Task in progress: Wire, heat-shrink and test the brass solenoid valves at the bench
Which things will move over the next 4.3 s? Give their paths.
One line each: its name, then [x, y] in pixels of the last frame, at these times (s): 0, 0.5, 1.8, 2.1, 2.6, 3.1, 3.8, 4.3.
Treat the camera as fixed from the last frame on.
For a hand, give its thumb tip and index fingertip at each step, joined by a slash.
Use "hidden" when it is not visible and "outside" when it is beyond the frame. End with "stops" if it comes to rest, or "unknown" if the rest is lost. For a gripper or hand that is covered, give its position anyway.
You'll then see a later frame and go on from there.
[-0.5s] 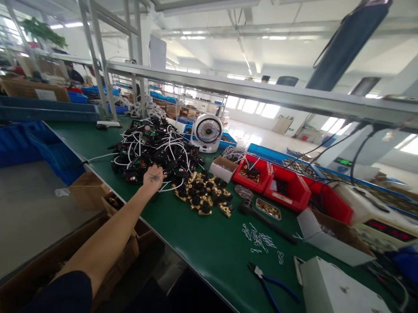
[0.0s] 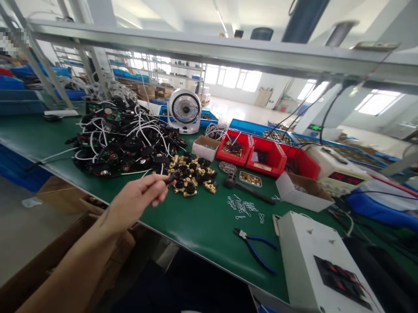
black actuator housing with circuit board and white cable: hidden [174, 182] [186, 191] [179, 189] [168, 185] [194, 209] [233, 256] [241, 274]
left hand: [164, 179]/[168, 181] [221, 256]/[226, 252] [232, 271]/[237, 272] [232, 275]/[239, 274] [180, 191]/[170, 175] [184, 214]/[192, 191] [200, 249]/[237, 234] [205, 262]/[241, 246]

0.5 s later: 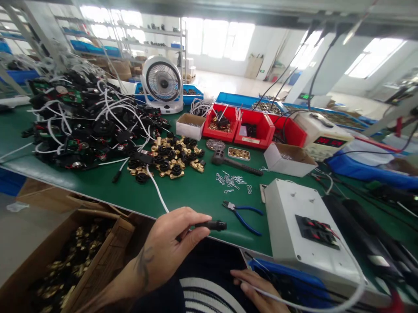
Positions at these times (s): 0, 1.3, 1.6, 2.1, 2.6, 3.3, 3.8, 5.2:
black actuator housing with circuit board and white cable: [144, 159] [160, 168] [155, 168] [152, 169] [176, 187] [210, 225] [219, 241] [215, 221]
white test cable with black connector: hidden [322, 271] [318, 270] [316, 292] stops
left hand: [204, 228]/[210, 223] [216, 239]/[221, 239] [218, 242]/[224, 240] [166, 173]/[153, 158] [162, 192]/[174, 170] [176, 224]/[218, 205] [184, 236]/[224, 215] [183, 201]/[186, 188]

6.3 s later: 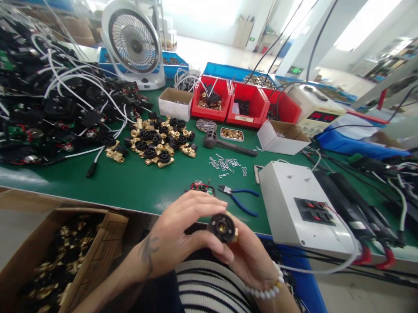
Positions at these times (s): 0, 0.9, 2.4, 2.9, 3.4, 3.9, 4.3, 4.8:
black actuator housing with circuit board and white cable: [200, 190] [196, 185] [200, 187] [199, 187] [200, 187] [200, 199] [202, 204] [205, 205]
brass valve body with round black cap: [223, 230] [219, 228] hidden hidden hidden [208, 237] stops
left hand: [225, 243]/[228, 213] [186, 175]/[200, 170] [191, 183]/[203, 173] [191, 183]/[202, 172] [190, 184]/[200, 171] [190, 198]/[203, 176] [193, 202]/[206, 179] [199, 208]/[207, 180]
right hand: [238, 223]/[217, 226] [224, 249]/[216, 216] unknown

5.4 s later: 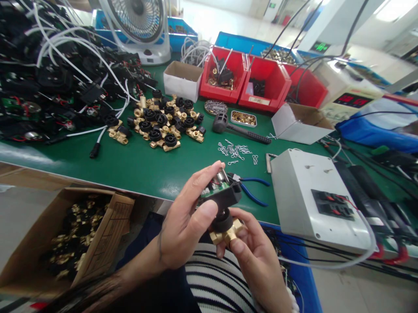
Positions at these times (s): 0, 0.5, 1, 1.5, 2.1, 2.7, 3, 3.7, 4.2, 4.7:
black actuator housing with circuit board and white cable: [221, 195] [227, 193] [238, 196] [224, 185] [213, 179] [214, 179] [212, 179] [215, 185] [216, 189] [214, 184]
brass valve body with round black cap: [225, 230] [234, 221] [245, 232] [231, 208] [219, 199] [220, 199] [218, 199] [222, 212] [223, 217] [219, 209]
small metal retaining clip: hidden hidden hidden hidden hidden hidden [246, 155] [225, 190] [216, 196] [217, 193]
left hand: [213, 199]/[221, 164] [228, 210]/[231, 166] [242, 241]/[229, 184] [231, 218]/[219, 179] [218, 206]/[210, 172] [219, 206]/[210, 171] [218, 206]/[207, 171] [219, 217]/[208, 173] [221, 220]/[211, 174] [217, 213]/[211, 173]
right hand: [235, 238]/[229, 213] [236, 222]/[232, 208] [279, 208]/[252, 188] [245, 168]/[235, 167] [236, 167]/[230, 165] [241, 162]/[238, 159] [246, 158]/[242, 160] [236, 184]/[230, 185] [230, 185]/[220, 191] [238, 183]/[235, 173]

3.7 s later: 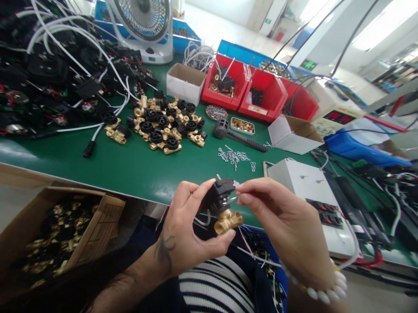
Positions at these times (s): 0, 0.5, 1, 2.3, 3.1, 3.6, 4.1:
black actuator housing with circuit board and white cable: [220, 193] [221, 197] [217, 191] [213, 184] [216, 186] stops
brass valve body with round black cap: [227, 221] [229, 227] [222, 217] [216, 206] [217, 209] stops
blue-handled cutting pliers: [243, 193] [243, 193] [243, 193] hidden hidden [240, 202] [342, 183]
small metal retaining clip: [232, 199] [223, 205] [221, 201] [213, 193] [215, 195] hidden hidden
left hand: [224, 225]/[213, 181] [225, 229]/[217, 182] [220, 221]/[215, 180] [214, 213]/[211, 175] stops
right hand: [243, 194]/[238, 195] [237, 194]/[228, 201] [241, 191]/[238, 181] unknown

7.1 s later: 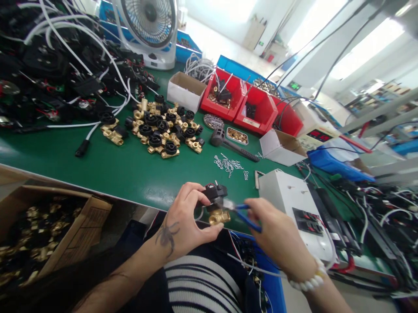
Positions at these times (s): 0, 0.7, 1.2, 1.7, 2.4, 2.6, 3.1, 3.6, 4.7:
black actuator housing with circuit board and white cable: [215, 193] [215, 193] [215, 194] [216, 193] [217, 193] [216, 192] [217, 193] [219, 195] [234, 217]
brass valve body with round black cap: [219, 217] [219, 216] [218, 218] [220, 215] [220, 216] [219, 217] [220, 216] [224, 221] [248, 248]
blue-handled cutting pliers: [240, 212] [245, 210] [242, 210] [316, 212] [282, 211] [235, 209] [266, 208] [235, 201] [259, 205]
left hand: [215, 221]/[208, 206] [216, 221]/[208, 207] [215, 221]/[207, 207] [216, 221]/[209, 206] [215, 221]/[208, 204] [215, 221]/[207, 204] [216, 221]/[208, 204] [220, 223]/[214, 204] [248, 233]/[233, 207]
right hand: [261, 208]/[254, 206] [264, 207]/[259, 206] [259, 206]/[251, 204] [272, 200]/[269, 195] [265, 203]/[258, 198] [257, 208]/[244, 205] [258, 203]/[250, 200] [234, 210]/[241, 193] [273, 209]/[263, 189]

